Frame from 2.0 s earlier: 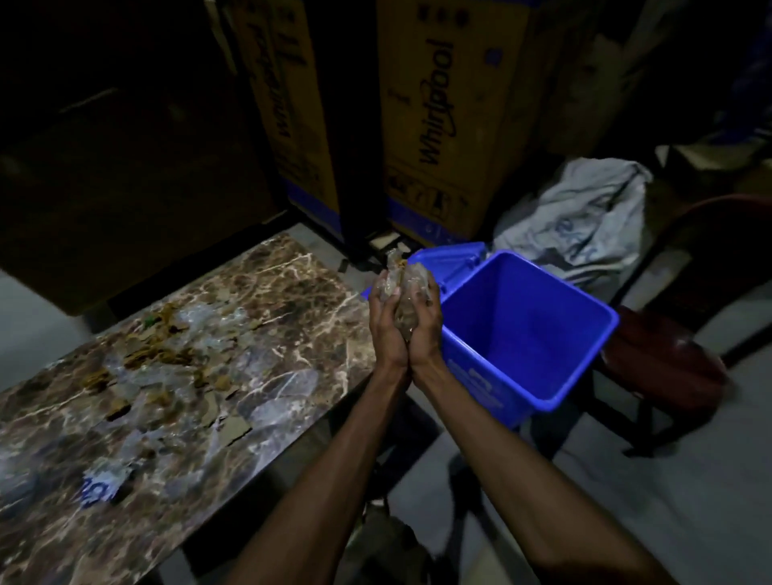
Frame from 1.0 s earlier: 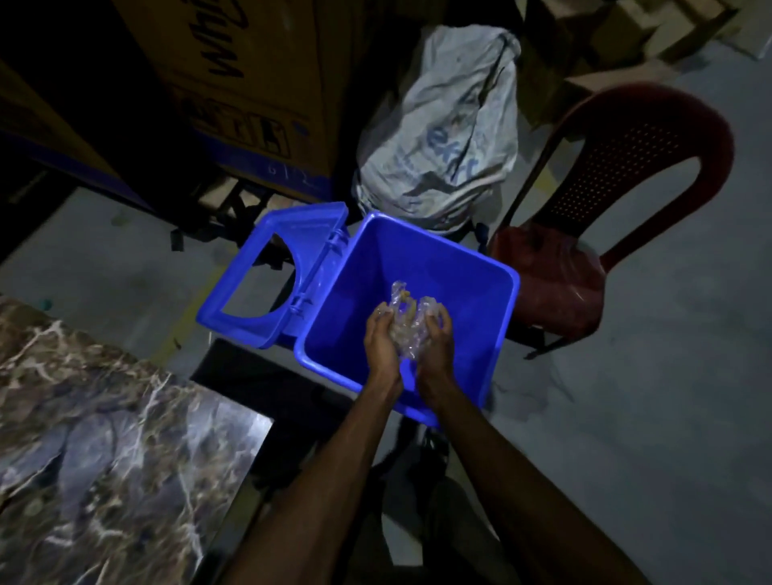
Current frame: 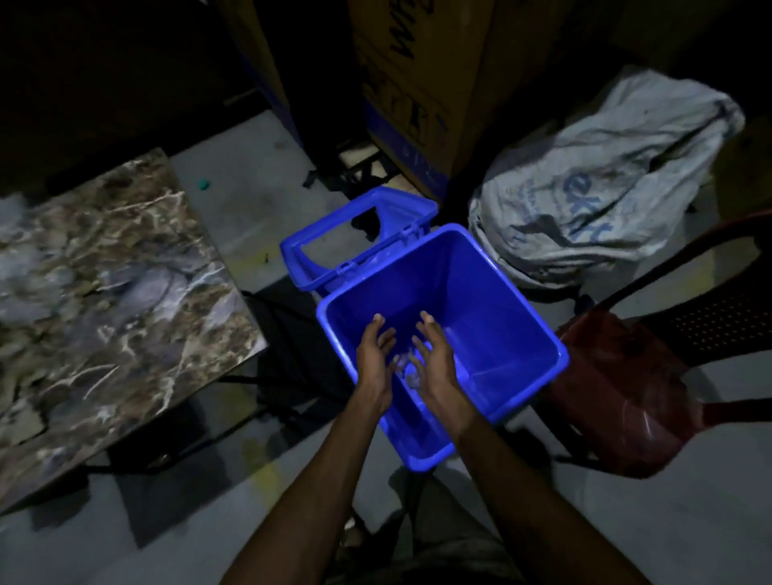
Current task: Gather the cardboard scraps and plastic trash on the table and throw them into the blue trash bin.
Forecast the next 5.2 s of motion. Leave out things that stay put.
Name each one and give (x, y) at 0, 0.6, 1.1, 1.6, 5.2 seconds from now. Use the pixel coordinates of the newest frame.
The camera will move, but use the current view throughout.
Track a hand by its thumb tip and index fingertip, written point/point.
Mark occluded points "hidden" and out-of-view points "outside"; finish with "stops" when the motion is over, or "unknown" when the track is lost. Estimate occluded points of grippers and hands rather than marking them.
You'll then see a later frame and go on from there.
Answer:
left hand: (382, 320)/(391, 319) (45, 500)/(72, 476) outside outside unknown
right hand: (425, 323)/(420, 315) (88, 473)/(89, 447) outside outside unknown

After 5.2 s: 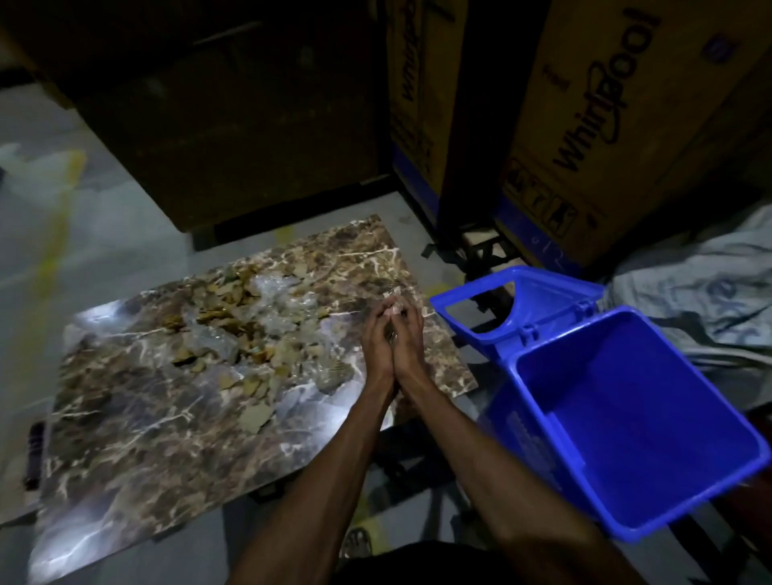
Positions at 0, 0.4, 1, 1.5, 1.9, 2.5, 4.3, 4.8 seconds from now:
handful of scraps with blue-white wrapper: hidden (526, 323) (601, 408) (564, 432) (564, 432) hidden hidden hidden
handful of cardboard pieces and crumpled plastic: (323, 369) (323, 369) (323, 369) (323, 369) (323, 369) (323, 369) (329, 300) (437, 286)

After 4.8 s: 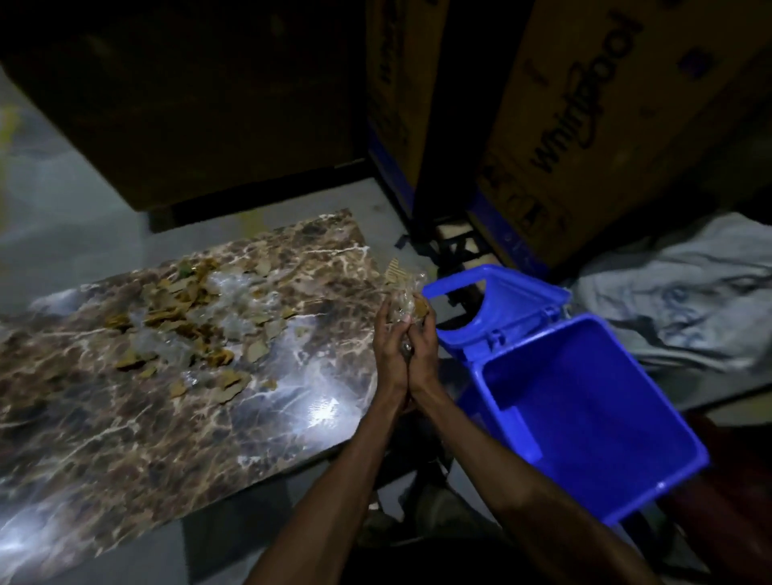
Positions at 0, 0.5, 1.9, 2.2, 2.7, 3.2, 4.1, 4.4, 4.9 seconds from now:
handful of cardboard pieces and crumpled plastic: (404, 302) (558, 317) (650, 435) (650, 435) hidden hidden hidden hidden hidden
left hand: (413, 318)/(398, 302) (554, 336)/(536, 316) (607, 400)/(585, 392) (599, 411)/(588, 401) (514, 469)/(512, 457) outside (245, 471)/(236, 460) (208, 433)/(204, 424) (178, 359)/(162, 334)
right hand: (403, 324)/(411, 302) (543, 344)/(553, 319) (644, 415)/(650, 407) (637, 427)/(637, 419) (543, 462)/(541, 453) (400, 584)/(389, 578) (289, 424)/(281, 420) (268, 405)/(264, 398) (213, 386)/(220, 369)

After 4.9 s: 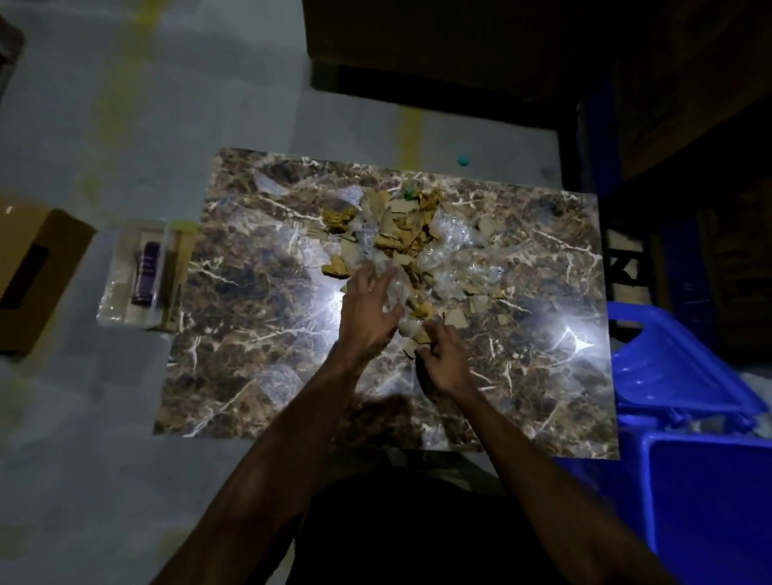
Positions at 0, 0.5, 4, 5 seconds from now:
handful of clear plastic film and cardboard bits: (396, 296) (409, 325) (722, 458) outside
left hand: (402, 305)/(393, 269) (395, 345)/(393, 331) unknown
right hand: (422, 346)/(424, 326) (447, 352)/(447, 330) (735, 476)/(729, 457) outside

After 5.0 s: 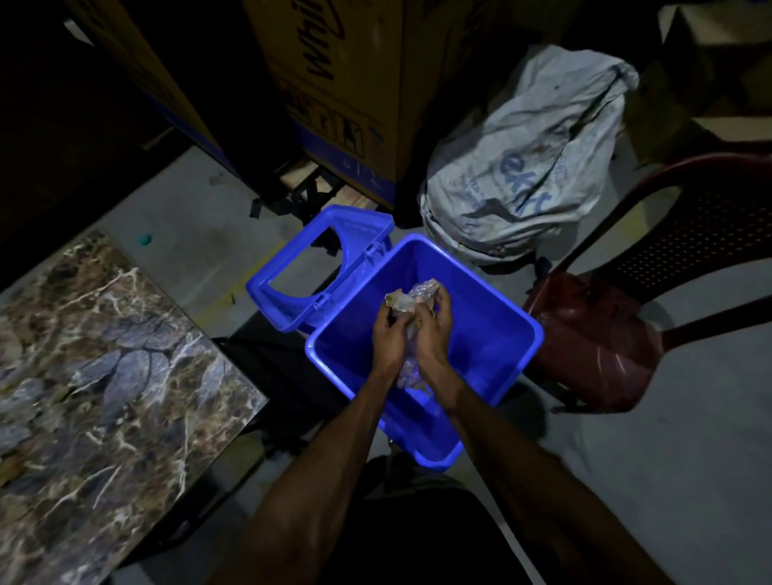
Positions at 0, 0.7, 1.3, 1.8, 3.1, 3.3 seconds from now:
handful of clear plastic film and cardboard bits: (411, 303) (411, 322) (410, 374) hidden hidden hidden
left hand: (408, 318)/(405, 300) (404, 333)/(392, 313) (397, 343)/(386, 323) (347, 384)/(335, 364) outside outside
right hand: (419, 309)/(431, 288) (426, 337)/(434, 303) (426, 352)/(429, 310) (367, 395)/(361, 356) outside/(29, 581) (41, 562)/(19, 556)

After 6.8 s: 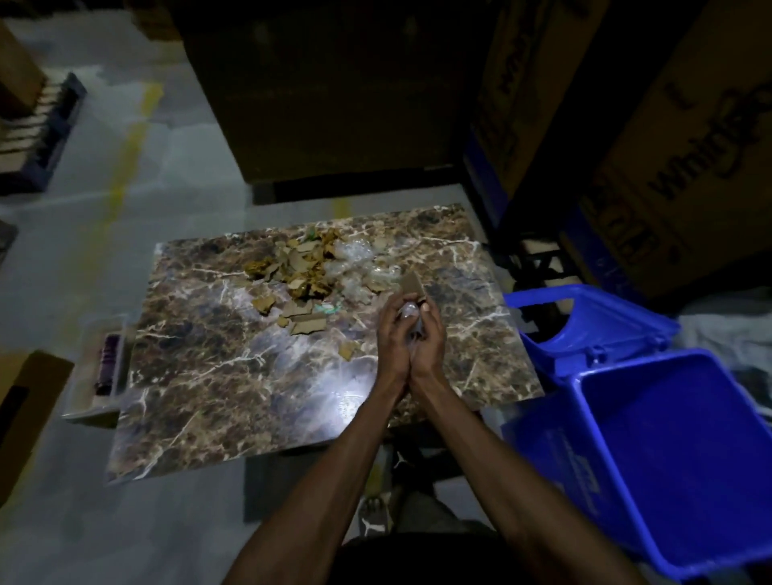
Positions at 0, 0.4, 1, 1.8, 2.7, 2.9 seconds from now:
handful of plastic wrap and cardboard scraps: hidden hidden (711, 429) (668, 460) hidden hidden

